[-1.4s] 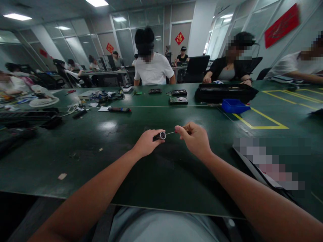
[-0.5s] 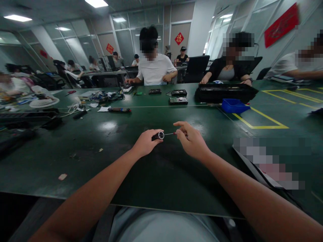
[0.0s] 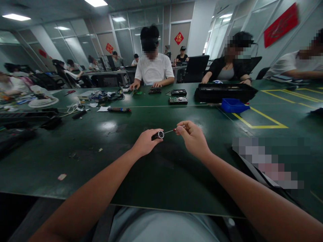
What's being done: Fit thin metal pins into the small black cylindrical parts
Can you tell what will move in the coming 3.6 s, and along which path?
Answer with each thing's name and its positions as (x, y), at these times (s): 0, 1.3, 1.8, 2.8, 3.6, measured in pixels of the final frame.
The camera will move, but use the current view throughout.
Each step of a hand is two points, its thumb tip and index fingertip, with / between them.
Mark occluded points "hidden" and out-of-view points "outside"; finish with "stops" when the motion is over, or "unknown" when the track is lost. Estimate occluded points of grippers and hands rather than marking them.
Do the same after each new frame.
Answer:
black cylinder with silver rim: (158, 135) (159, 137) (160, 137) (164, 144) (155, 134)
left hand: (162, 140)/(164, 131) (162, 142)/(165, 133) (162, 141)/(165, 133) (169, 146)/(171, 142) (163, 135)/(162, 134)
right hand: (178, 126)/(177, 126) (183, 123)/(179, 127) stops

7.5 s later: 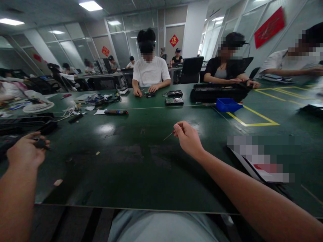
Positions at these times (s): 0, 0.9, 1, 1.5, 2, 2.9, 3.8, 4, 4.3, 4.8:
black cylinder with silver rim: (40, 143) (165, 142) (163, 143) (155, 135) stops
left hand: (43, 140)/(40, 137) (167, 149)/(173, 139) (162, 149)/(169, 138) (158, 139)/(160, 132) stops
right hand: (175, 125)/(174, 129) (175, 126)/(173, 126) (173, 126)/(174, 130) (176, 125)/(174, 124) (172, 126)/(177, 134) (173, 127)/(170, 132) (178, 121)/(175, 125) (179, 120)/(178, 126) (177, 122)/(175, 125) (178, 122)/(175, 125)

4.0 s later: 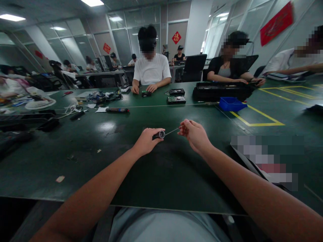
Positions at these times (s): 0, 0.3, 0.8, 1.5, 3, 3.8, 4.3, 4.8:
right hand: (183, 118)/(182, 125) (181, 120)/(179, 124) (182, 121)/(179, 124) (175, 126)/(182, 136) (180, 125)/(178, 124) (183, 119)/(181, 124) (177, 123)/(178, 130) (178, 124)/(174, 129)

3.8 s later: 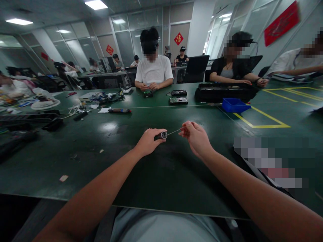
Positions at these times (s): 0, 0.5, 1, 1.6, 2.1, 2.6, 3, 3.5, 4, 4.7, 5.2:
right hand: (185, 120)/(183, 125) (179, 124)/(180, 131) (180, 125)/(176, 130) (180, 124)/(178, 126) (185, 120)/(182, 124) (181, 122)/(179, 127) (178, 126)/(178, 130) (181, 125)/(176, 127) (180, 126)/(178, 124) (185, 121)/(183, 125) (178, 126)/(177, 130)

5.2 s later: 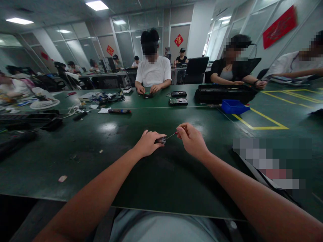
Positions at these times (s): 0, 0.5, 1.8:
black cylinder with silver rim: (161, 141) (157, 132) (151, 130)
left hand: (163, 145)/(166, 136) (161, 135)/(161, 128) (156, 131)/(156, 131)

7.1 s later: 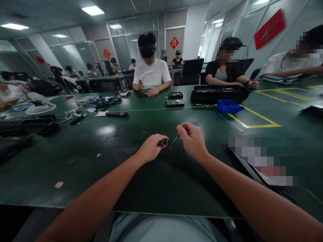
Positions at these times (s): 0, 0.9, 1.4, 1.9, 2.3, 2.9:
thin red-handled screwdriver: (177, 136) (173, 131) (172, 134) (172, 134) (173, 134) (173, 131)
black cylinder with silver rim: (163, 143) (158, 137) stops
left hand: (164, 146)/(169, 141) (161, 141)/(164, 132) stops
right hand: (178, 126)/(178, 132) (178, 126)/(177, 127) (173, 129)/(183, 139) (173, 133)/(172, 134) (174, 129)/(171, 129) (177, 126)/(175, 128)

